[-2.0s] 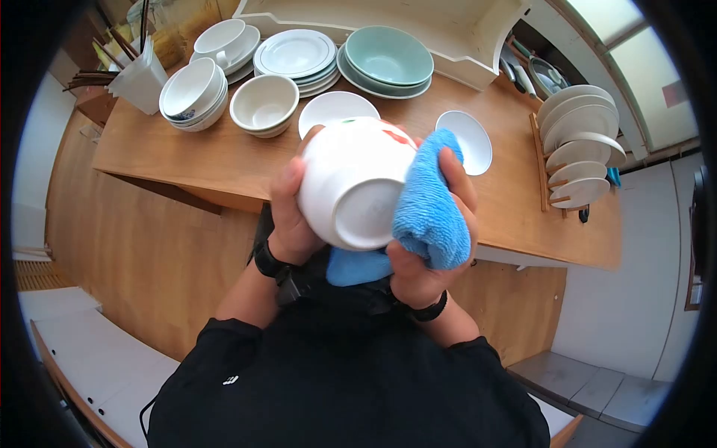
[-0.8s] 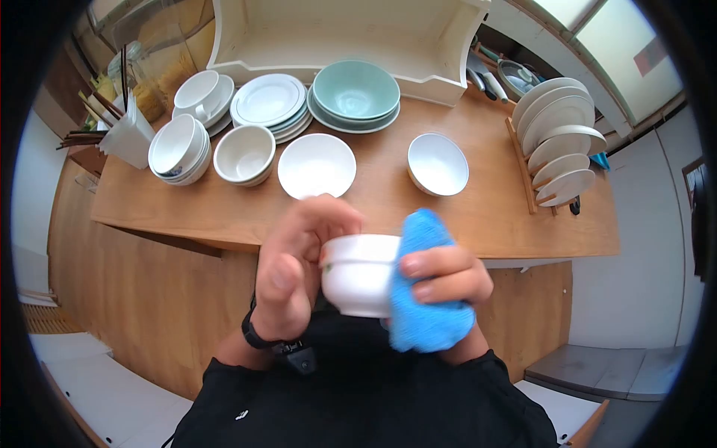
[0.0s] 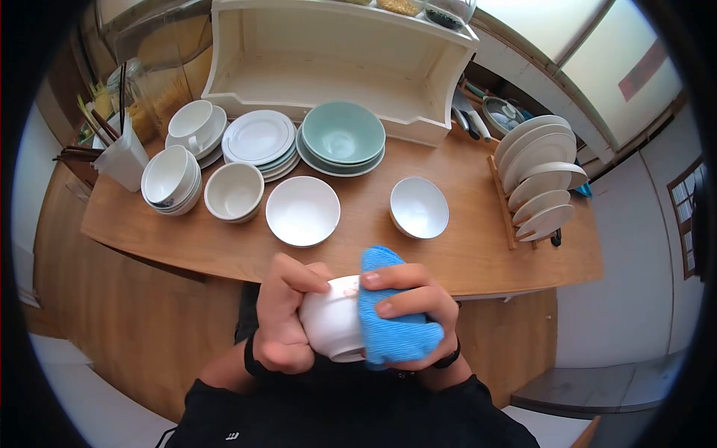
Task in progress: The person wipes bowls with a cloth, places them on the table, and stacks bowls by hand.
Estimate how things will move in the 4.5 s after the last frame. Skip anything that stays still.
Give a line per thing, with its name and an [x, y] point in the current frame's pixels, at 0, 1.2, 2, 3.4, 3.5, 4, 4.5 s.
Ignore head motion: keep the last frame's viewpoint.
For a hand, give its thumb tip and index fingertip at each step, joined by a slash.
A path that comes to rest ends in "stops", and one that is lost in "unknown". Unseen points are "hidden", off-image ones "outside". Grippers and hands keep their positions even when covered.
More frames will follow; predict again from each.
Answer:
white bowl with red flowers: [342, 318] [352, 291] [354, 287] [346, 277] [358, 266] [326, 304] [332, 272]
blue cloth: [392, 314] [420, 312] [422, 306] [404, 294] [421, 289] [361, 312] [371, 307]
left hand: [311, 370]/[331, 280] [279, 266]/[337, 244] [285, 274]/[331, 245] [277, 249]/[335, 226] [276, 257]/[330, 232] [341, 289]/[326, 272] [307, 275]/[333, 226]
right hand: [367, 358]/[372, 312] [366, 339]/[439, 303] [365, 330]/[420, 287] [361, 313]/[397, 258] [369, 303]/[422, 239] [343, 332]/[325, 304] [339, 320]/[338, 292]

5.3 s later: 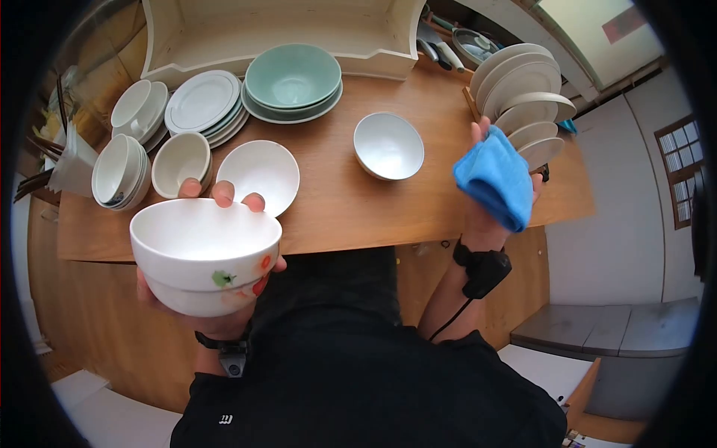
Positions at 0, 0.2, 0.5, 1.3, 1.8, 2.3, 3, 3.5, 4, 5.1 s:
white bowl with red flowers: [206, 255] [214, 255] [231, 248] [234, 216] [242, 235] [257, 291] [249, 322] [239, 264] [239, 299] [245, 277]
blue cloth: [495, 177] [514, 155] [477, 136] [239, 281] [278, 267] [333, 340] [308, 342] [281, 272] [325, 337] [418, 141]
left hand: [131, 274]/[197, 174] [133, 269]/[202, 183] [149, 262]/[215, 189] [147, 240]/[209, 161] [172, 227]/[240, 169] [179, 370]/[156, 232] [190, 387]/[210, 328] [175, 300]/[215, 194] [288, 377]/[206, 309] [169, 303]/[257, 214]
right hand: [543, 169]/[497, 121] [550, 166]/[512, 96] [526, 139]/[485, 83] [280, 315]/[223, 283] [309, 269]/[260, 258] [291, 347]/[263, 321] [289, 382]/[262, 336] [315, 302]/[288, 282] [307, 351]/[260, 328] [370, 181]/[360, 111]

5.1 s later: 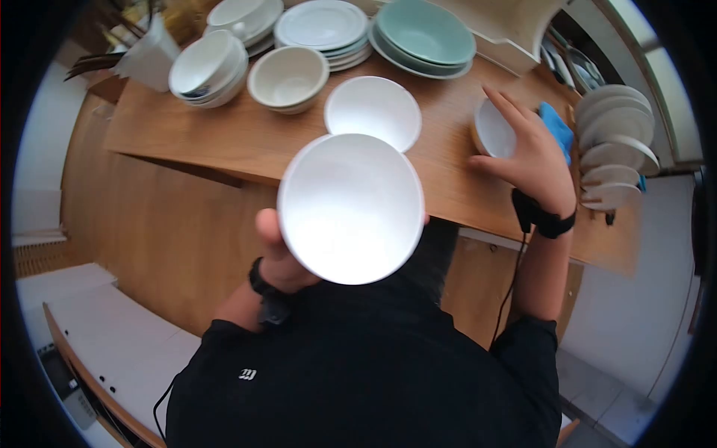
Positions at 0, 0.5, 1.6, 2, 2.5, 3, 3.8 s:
white bowl with red flowers: [351, 208] [393, 209] [288, 210] [259, 211] [257, 207] [249, 199] [238, 186]
white bowl with yellow pattern: [493, 129] [457, 223] [307, 225] [326, 200] [292, 207] [280, 200] [262, 190]
white bowl with blue pattern: [373, 112] [373, 112] [373, 112] [370, 172] [336, 190] [289, 203] [307, 167]
stack of cream bowls: [288, 80] [288, 80] [288, 80] [288, 80] [288, 80] [288, 80] [328, 124]
left hand: [255, 211]/[373, 149] [389, 250]/[403, 132] [236, 248]/[309, 180] [243, 226]/[315, 148] [231, 212]/[326, 144] [206, 242]/[282, 171] [214, 187]/[304, 123]
right hand: [485, 158]/[495, 89] [436, 313]/[455, 151] [350, 158]/[325, 74] [323, 249]/[322, 53] [291, 262]/[246, 112] [258, 131]/[219, 58] [284, 164]/[243, 48]

